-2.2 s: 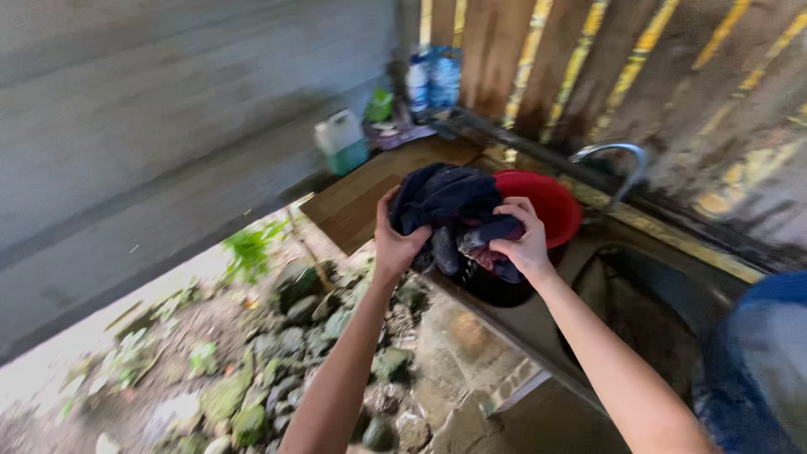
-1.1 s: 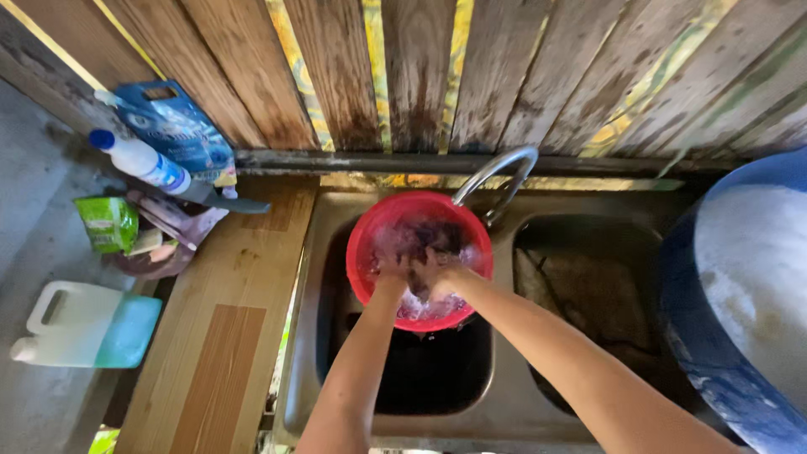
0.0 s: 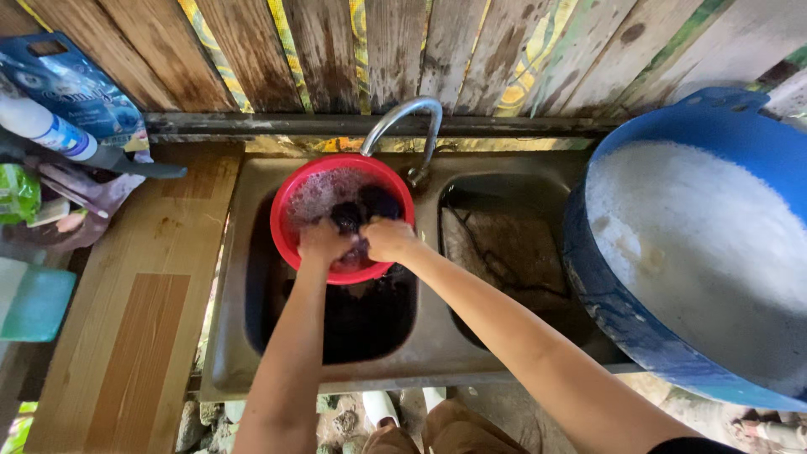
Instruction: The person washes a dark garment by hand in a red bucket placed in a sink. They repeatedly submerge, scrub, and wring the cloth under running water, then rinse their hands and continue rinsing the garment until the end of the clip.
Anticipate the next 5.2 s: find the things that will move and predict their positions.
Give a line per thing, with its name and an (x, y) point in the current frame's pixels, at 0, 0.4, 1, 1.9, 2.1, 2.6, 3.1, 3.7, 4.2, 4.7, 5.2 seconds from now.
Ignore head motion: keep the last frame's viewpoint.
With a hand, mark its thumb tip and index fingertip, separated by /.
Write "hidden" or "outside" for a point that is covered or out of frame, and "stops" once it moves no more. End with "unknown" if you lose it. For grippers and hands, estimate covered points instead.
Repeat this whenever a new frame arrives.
dark navy and maroon garment: (362, 217) (347, 213) (357, 221) hidden hidden (315, 213) (354, 223) (360, 217) (357, 215) (354, 214) (349, 212)
left hand: (347, 236)/(326, 226) (353, 250)/(336, 240) (345, 255)/(326, 234) (345, 243)/(334, 238) (340, 239)/(331, 237) (253, 149)/(279, 146) (291, 205)/(272, 179) (351, 257)/(341, 235) (350, 255)/(344, 247) (350, 258)/(346, 261) (307, 167)/(308, 174)
right hand: (376, 250)/(365, 238) (370, 238)/(353, 191) (376, 272)/(344, 232) (365, 254)/(359, 244) (364, 267)/(358, 261) (342, 217)/(342, 205) (393, 169)/(389, 155) (365, 269)/(353, 234) (380, 257)/(374, 239) (365, 246)/(356, 241) (381, 204)/(372, 153)

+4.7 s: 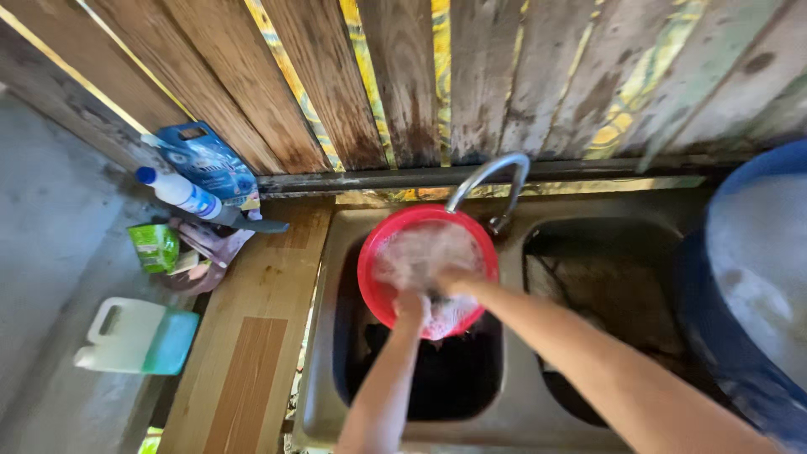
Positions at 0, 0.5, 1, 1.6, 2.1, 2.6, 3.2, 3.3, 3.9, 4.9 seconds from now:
dark navy and maroon garment: (429, 263) (426, 266) (496, 247) (462, 258) (428, 266) (422, 283) (426, 275) (426, 274) (432, 263) (436, 259)
left hand: (423, 302)/(419, 304) (384, 219)/(385, 224) (445, 320)/(412, 242) (396, 265)/(393, 247) (430, 266)/(410, 238) (419, 298)/(417, 288) (429, 328)/(429, 320) (430, 325)/(429, 316) (430, 271)/(424, 245) (426, 257)/(408, 233)
right hand: (439, 290)/(430, 285) (454, 255)/(446, 205) (521, 213)/(489, 211) (523, 218)/(486, 208) (419, 302)/(415, 234) (454, 318)/(432, 289) (446, 309)/(451, 291) (447, 309)/(450, 290) (424, 271)/(429, 248) (490, 236)/(454, 227)

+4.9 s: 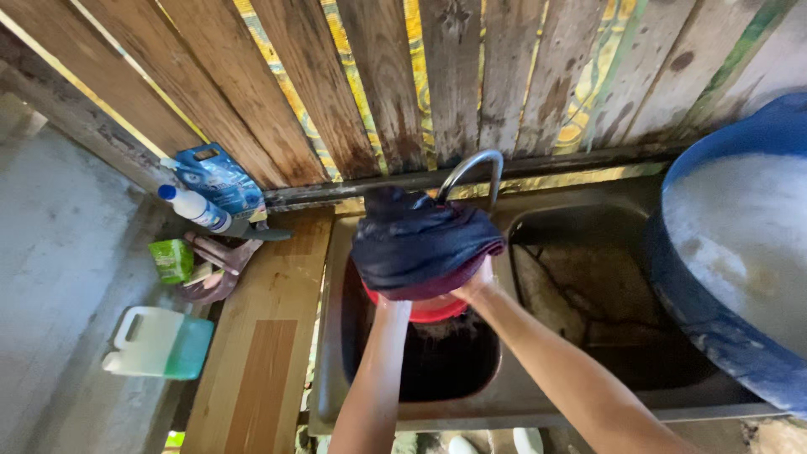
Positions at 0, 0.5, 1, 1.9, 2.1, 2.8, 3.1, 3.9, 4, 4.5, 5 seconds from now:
dark navy and maroon garment: (422, 246) (426, 261) (442, 252) (523, 344) (531, 368) (521, 379) stops
red plastic bucket: (425, 295) (425, 295) (425, 295) (425, 295) (425, 295) (429, 260) (423, 263) (408, 279) (410, 276) (404, 275) (401, 263)
left hand: (414, 247)/(397, 228) (377, 270)/(404, 266) (423, 257)/(416, 220) (477, 326)/(460, 320) (479, 356)/(447, 345) (399, 288)/(394, 305) (388, 291)/(367, 292) (420, 350)/(409, 349) (425, 355)/(414, 354) (428, 357)/(417, 352) (438, 362)/(424, 352)
right hand: (469, 222)/(437, 216) (455, 227)/(448, 207) (451, 229)/(437, 231) (531, 309)/(522, 307) (566, 362)/(559, 336) (471, 259)/(474, 230) (465, 237)/(470, 229) (428, 264)/(417, 248) (428, 269)/(418, 256) (427, 270)/(423, 262) (434, 271)/(431, 266)

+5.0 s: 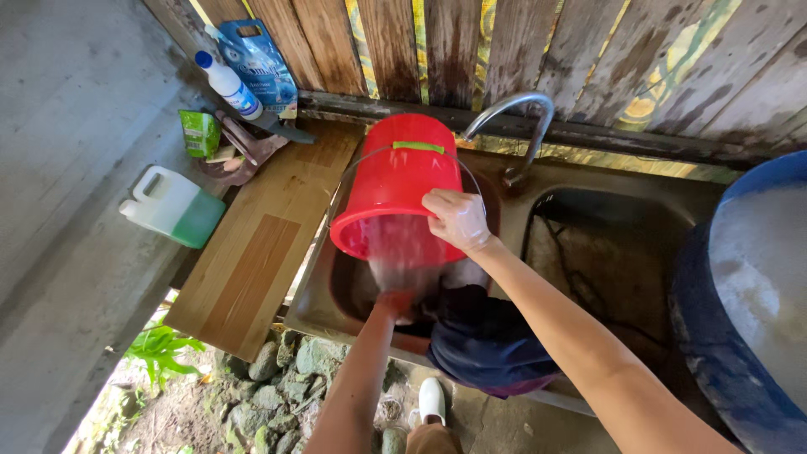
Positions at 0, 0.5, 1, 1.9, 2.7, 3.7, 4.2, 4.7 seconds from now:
red plastic bucket: (401, 192) (397, 164) (389, 213) (442, 213) (405, 180) stops
left hand: (421, 310)/(411, 297) (433, 310)/(425, 293) (427, 289)/(431, 264) (390, 245)/(385, 242) (438, 205)/(452, 171) (462, 225)/(460, 220) (458, 175)/(459, 157) (481, 192)/(480, 170)
right hand: (435, 214)/(433, 207) (431, 198)/(426, 186) (445, 206)/(449, 195) (492, 213)/(505, 214) (507, 183)/(500, 182) (404, 210)/(402, 212) (447, 157)/(444, 160) (438, 182)/(450, 178)

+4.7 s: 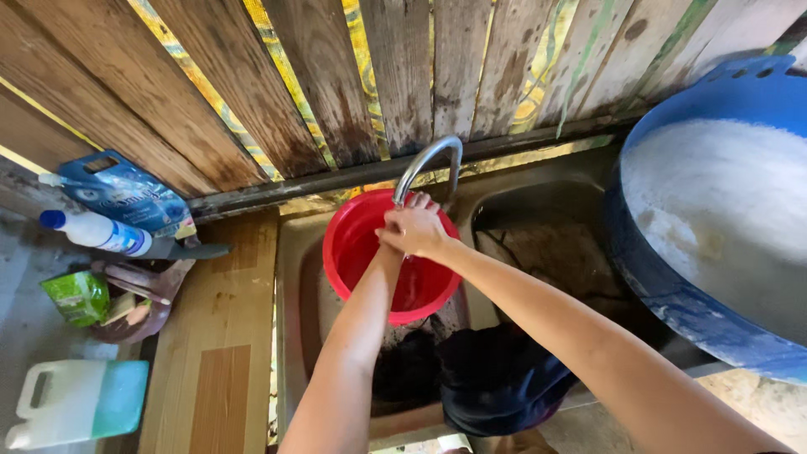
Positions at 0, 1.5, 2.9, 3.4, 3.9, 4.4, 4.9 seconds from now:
red plastic bucket: (392, 256) (392, 256) (415, 266) (378, 294) (377, 294) (398, 252) (405, 260)
left hand: (422, 223)/(410, 203) (401, 249)/(395, 242) (352, 276)/(356, 283) (388, 213)/(383, 213) (420, 207)/(401, 206) (357, 272)/(342, 270) (384, 292)/(376, 307)
right hand: (384, 233)/(392, 225) (377, 205)/(390, 228) (435, 337)/(412, 299) (410, 276)/(399, 260) (436, 246)/(427, 248) (414, 307)/(394, 284) (440, 311)/(422, 285)

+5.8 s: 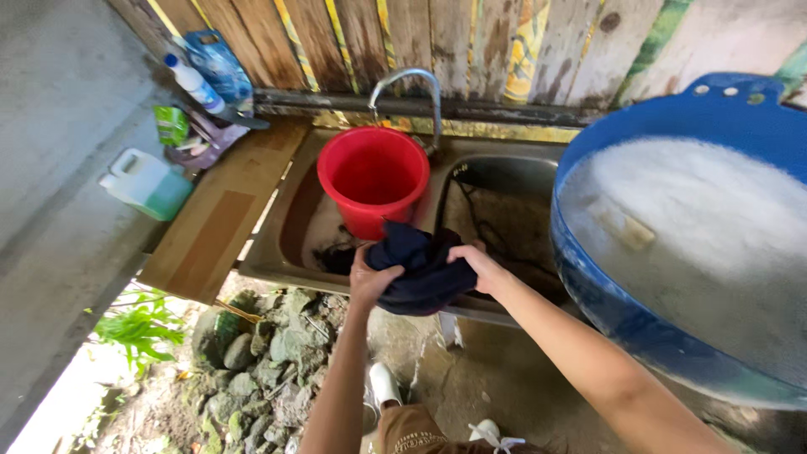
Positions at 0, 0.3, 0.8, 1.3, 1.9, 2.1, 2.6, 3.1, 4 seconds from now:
dark navy and maroon garment: (420, 270) (414, 215) (374, 185) (377, 196) (362, 185) (359, 178) (371, 167) (371, 167) (358, 166)
left hand: (399, 268)/(377, 244) (390, 229)/(367, 187) (338, 197)/(339, 165) (357, 210)/(366, 199) (382, 208)/(384, 201) (390, 209)/(387, 205) (386, 232)/(401, 213) (388, 197)/(387, 186) (368, 166)/(371, 171)
right hand: (449, 256)/(447, 259) (454, 220)/(441, 209) (405, 190)/(407, 167) (388, 160)/(385, 157) (402, 151)/(408, 144) (412, 155)/(420, 147) (383, 165)/(383, 159) (364, 165)/(373, 168) (383, 172)/(384, 170)

